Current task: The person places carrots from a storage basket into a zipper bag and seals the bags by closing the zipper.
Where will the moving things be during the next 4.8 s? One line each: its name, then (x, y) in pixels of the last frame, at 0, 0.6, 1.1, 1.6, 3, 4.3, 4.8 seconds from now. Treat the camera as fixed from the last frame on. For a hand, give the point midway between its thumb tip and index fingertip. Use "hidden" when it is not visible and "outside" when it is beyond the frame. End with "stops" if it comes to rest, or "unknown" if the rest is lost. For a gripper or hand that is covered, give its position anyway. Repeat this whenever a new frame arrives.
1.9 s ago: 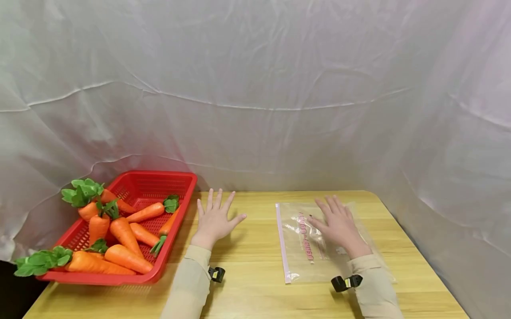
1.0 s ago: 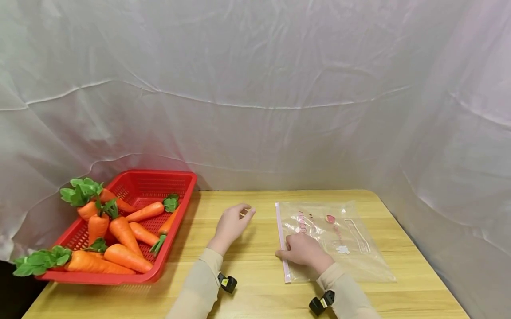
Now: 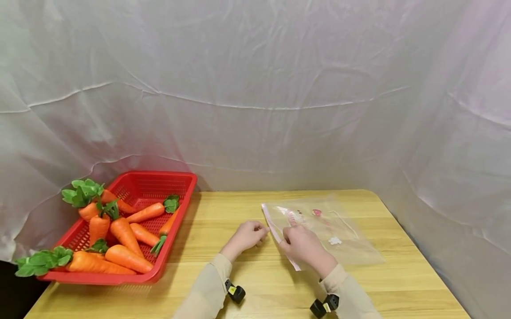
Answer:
clear zipper bag with pink seal: (321, 233) (316, 232) (320, 239) (325, 244) (309, 233) (311, 229) (311, 229)
left hand: (270, 231) (269, 233) (273, 236) (275, 239) (263, 232) (230, 205) (196, 195)
right hand: (288, 243) (288, 244) (292, 237) (292, 234) (300, 208) stops

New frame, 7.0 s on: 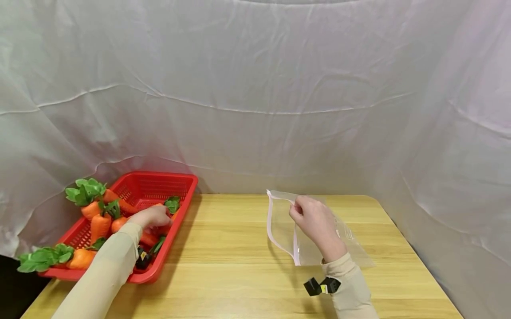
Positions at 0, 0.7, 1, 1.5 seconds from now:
carrot with short green stalks: (165, 227) (166, 206) (163, 194) hidden
left hand: (172, 223) (164, 210) (162, 199) unknown

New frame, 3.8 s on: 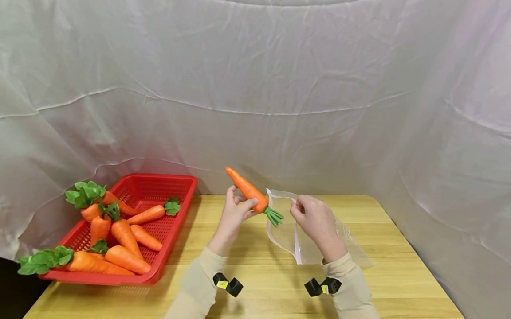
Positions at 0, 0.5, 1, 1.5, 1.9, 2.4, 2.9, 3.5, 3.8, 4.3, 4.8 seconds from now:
clear zipper bag with pink seal: (311, 233) (311, 233) (308, 232) (307, 232) (310, 232) (307, 232) (304, 232) (302, 229) (300, 223) (301, 209) (297, 214)
carrot with short green stalks: (250, 192) (260, 199) (259, 199) (261, 206) (264, 208) (268, 210) (287, 226) (287, 238) (283, 234) (285, 218) (293, 223)
left hand: (249, 191) (255, 195) (255, 196) (256, 197) (253, 193) (254, 194) (264, 205) (256, 200) (248, 197) (238, 195) (217, 201)
right hand: (300, 209) (300, 208) (301, 202) (301, 196) (303, 196) (303, 196) (306, 195) (309, 192) (311, 187) (321, 169) (312, 178)

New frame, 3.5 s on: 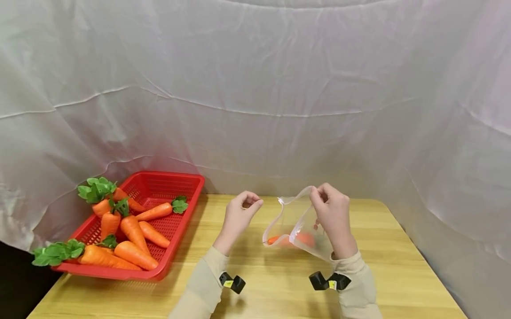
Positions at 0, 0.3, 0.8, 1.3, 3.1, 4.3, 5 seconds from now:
clear zipper bag with pink seal: (309, 231) (307, 226) (308, 211) (303, 216) (299, 218) stops
carrot with short green stalks: (293, 240) (290, 236) (292, 220) (300, 226) (299, 230) stops
light orange carrot with green leaves: (105, 257) (105, 257) (105, 257) (105, 257) (107, 258) (101, 252) (98, 232)
left hand: (263, 201) (255, 197) (245, 195) (224, 201) (102, 245) (97, 240) (91, 221)
right hand: (317, 195) (319, 190) (329, 172) (320, 181) stops

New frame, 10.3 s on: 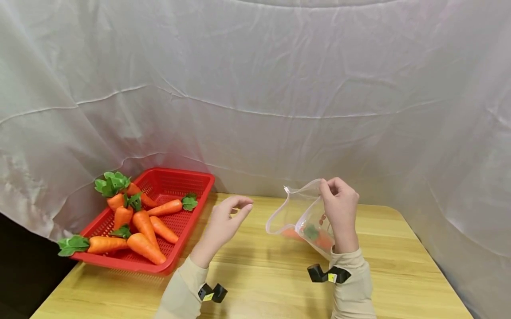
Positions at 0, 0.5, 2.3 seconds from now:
left hand: (254, 205) (219, 203) unknown

